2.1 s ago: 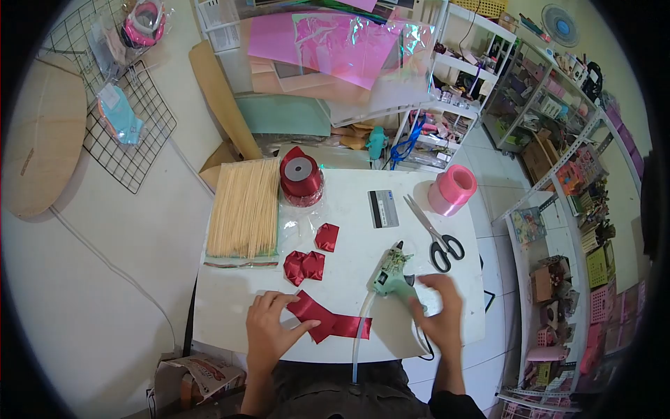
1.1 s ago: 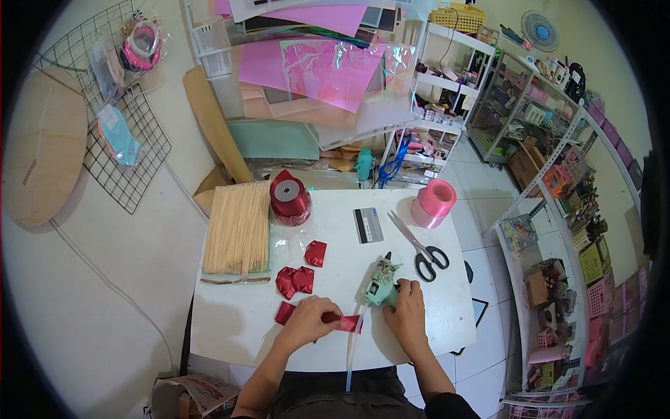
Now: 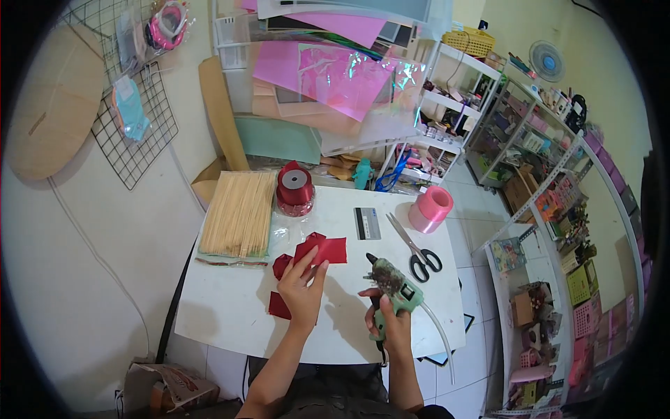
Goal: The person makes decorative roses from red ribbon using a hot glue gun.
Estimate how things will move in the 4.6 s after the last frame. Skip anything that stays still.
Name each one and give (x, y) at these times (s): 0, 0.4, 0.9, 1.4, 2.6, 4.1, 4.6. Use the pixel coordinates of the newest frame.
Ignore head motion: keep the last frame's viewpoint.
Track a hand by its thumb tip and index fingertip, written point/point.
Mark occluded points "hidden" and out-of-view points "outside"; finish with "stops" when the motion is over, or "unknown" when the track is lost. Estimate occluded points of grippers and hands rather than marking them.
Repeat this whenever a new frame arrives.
mint green hot glue gun: (395, 286) (405, 255) (393, 268) (391, 267) (391, 267) (419, 248) (395, 286)
red satin ribbon piece: (325, 250) (337, 218) (333, 222) (334, 223) (334, 225) (356, 261) (336, 234)
left hand: (328, 263)/(316, 245) (344, 230)/(333, 214) (342, 239)/(328, 220) (343, 241)/(330, 221) (345, 242)/(331, 223) (353, 277)/(357, 256) (343, 259)/(330, 229)
right hand: (384, 291)/(369, 293) (393, 267)/(379, 275) (378, 280)/(369, 280) (377, 279)/(368, 283) (374, 279)/(370, 289) (384, 276)/(389, 269) (375, 303)/(369, 307)

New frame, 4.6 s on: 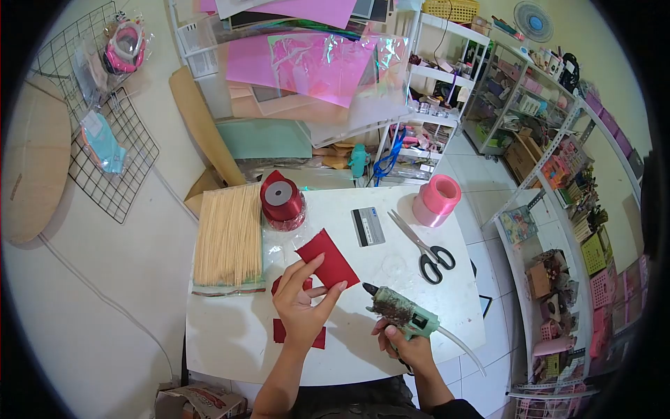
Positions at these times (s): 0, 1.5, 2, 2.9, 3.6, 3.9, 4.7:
mint green hot glue gun: (403, 312) (399, 311) (393, 293) (376, 255) stops
red satin ribbon piece: (329, 262) (328, 265) (329, 265) (356, 290) (362, 297) (365, 300) (358, 307)
left hand: (342, 283)/(321, 254) (343, 286)/(324, 258) (341, 287)/(324, 255) (352, 292)/(353, 275) (357, 299)/(348, 265) (358, 303)/(350, 269) (356, 299)/(351, 274)
right hand: (384, 325)/(378, 327) (376, 324)/(381, 337) (390, 309)/(401, 298) (377, 280)/(376, 263) (381, 288)/(378, 274) (383, 292)/(375, 279) (381, 305)/(376, 293)

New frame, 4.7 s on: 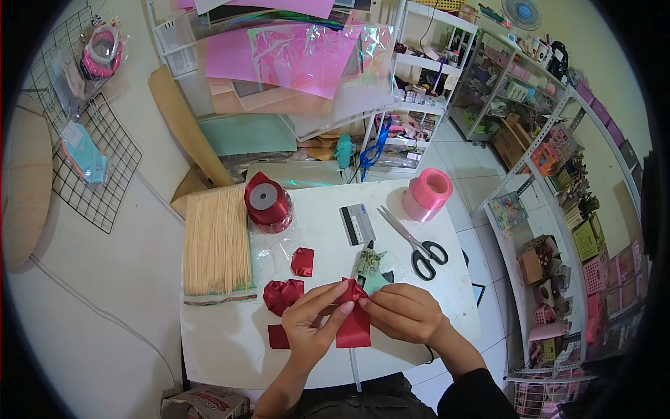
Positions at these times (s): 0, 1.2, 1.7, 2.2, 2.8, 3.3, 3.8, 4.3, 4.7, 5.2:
red satin ribbon piece: (353, 315) (351, 318) (355, 316) (356, 316) (353, 307) (364, 307) (360, 303) stops
left hand: (350, 306)/(343, 282) (346, 304)/(343, 285) (350, 312)/(347, 282) (352, 313)/(350, 283) (347, 312)/(350, 295) (355, 328)/(363, 303) (363, 334)/(362, 300) (362, 326)/(357, 298) unknown
right hand: (375, 311)/(370, 301) (360, 299)/(362, 293) (365, 298)/(365, 293) (360, 297)/(361, 295) (383, 305)/(381, 285) (376, 328)/(376, 320) (372, 324)/(373, 315) (372, 321)/(381, 304) (369, 322)/(396, 289) (366, 328)/(375, 278)

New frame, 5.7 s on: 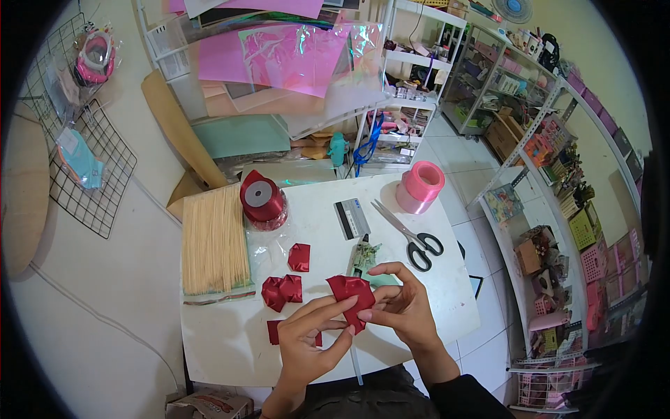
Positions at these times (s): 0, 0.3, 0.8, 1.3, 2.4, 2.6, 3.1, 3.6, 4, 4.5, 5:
mint green hot glue gun: (365, 261) (365, 261) (365, 261) (365, 261) (390, 272) (405, 293) (377, 292) (375, 294) (374, 294) (388, 286) (377, 307)
red satin ribbon piece: (354, 300) (353, 300) (341, 307) (340, 310) (320, 281) (328, 281) (329, 279) (330, 281) (329, 280) (329, 281) (322, 279)
left hand: (351, 327)/(353, 296) (351, 328)/(353, 297) (338, 310)/(303, 273) (338, 313)/(305, 272) (314, 279)/(305, 262) (321, 282)/(310, 267) (323, 282)/(310, 271) (323, 283)/(312, 273) (323, 283)/(312, 274) (320, 283)/(310, 274) (311, 279)/(301, 274)
right hand: (362, 316)/(369, 271) (363, 316)/(374, 275) (363, 322)/(365, 276) (361, 311)/(370, 274) (394, 295)/(400, 267) (388, 315)/(385, 299) (367, 310)/(360, 310) (362, 314)/(362, 312) (363, 313)/(363, 314) (374, 306)/(372, 309) (366, 328)/(364, 325)

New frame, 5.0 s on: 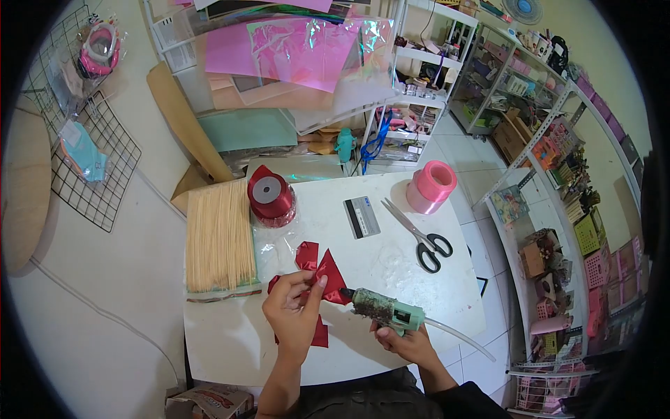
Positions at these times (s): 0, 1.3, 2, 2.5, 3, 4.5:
mint green hot glue gun: (387, 310) (372, 277) (367, 270) stops
red satin ribbon piece: (332, 280) (326, 280) (355, 294) stops
left hand: (320, 280)/(310, 274) (318, 280)/(309, 272) (352, 295)/(340, 274) (363, 312)/(348, 274) (360, 312)/(348, 276) (360, 308)/(337, 266)
right hand: (375, 330)/(372, 327) (383, 300)/(389, 273) (377, 322)/(371, 322) (373, 319)/(377, 313) (369, 314)/(375, 309) (366, 311)/(373, 271)

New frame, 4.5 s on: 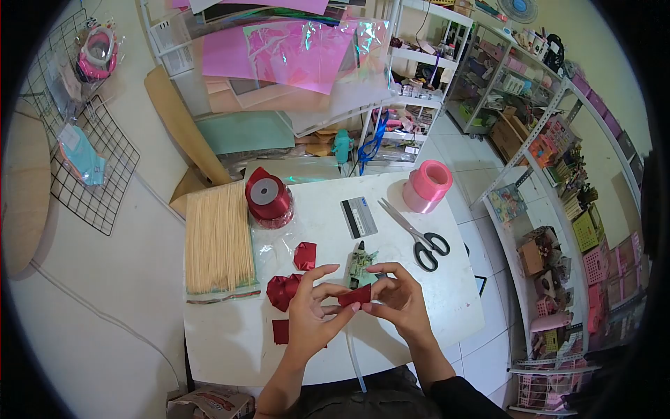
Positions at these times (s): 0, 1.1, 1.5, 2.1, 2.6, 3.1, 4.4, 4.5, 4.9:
red satin ribbon piece: (355, 296) (351, 293) (350, 289) (354, 289) (369, 323) (368, 322) (374, 310) (377, 310) (370, 291)
left hand: (358, 306)/(334, 265) (357, 304)/(331, 265) (357, 306)/(333, 265) (357, 310)/(337, 268) (359, 341)/(368, 292) (352, 318)/(352, 278) (334, 316)/(351, 300) (341, 324)/(352, 311) (352, 306)/(348, 288)
right hand: (363, 309)/(370, 270) (364, 302)/(373, 267) (371, 299)/(379, 260) (370, 309)/(367, 258) (391, 305)/(386, 275) (392, 326)/(391, 326) (395, 305)/(399, 301) (395, 305)/(398, 300) (391, 282)/(402, 253)

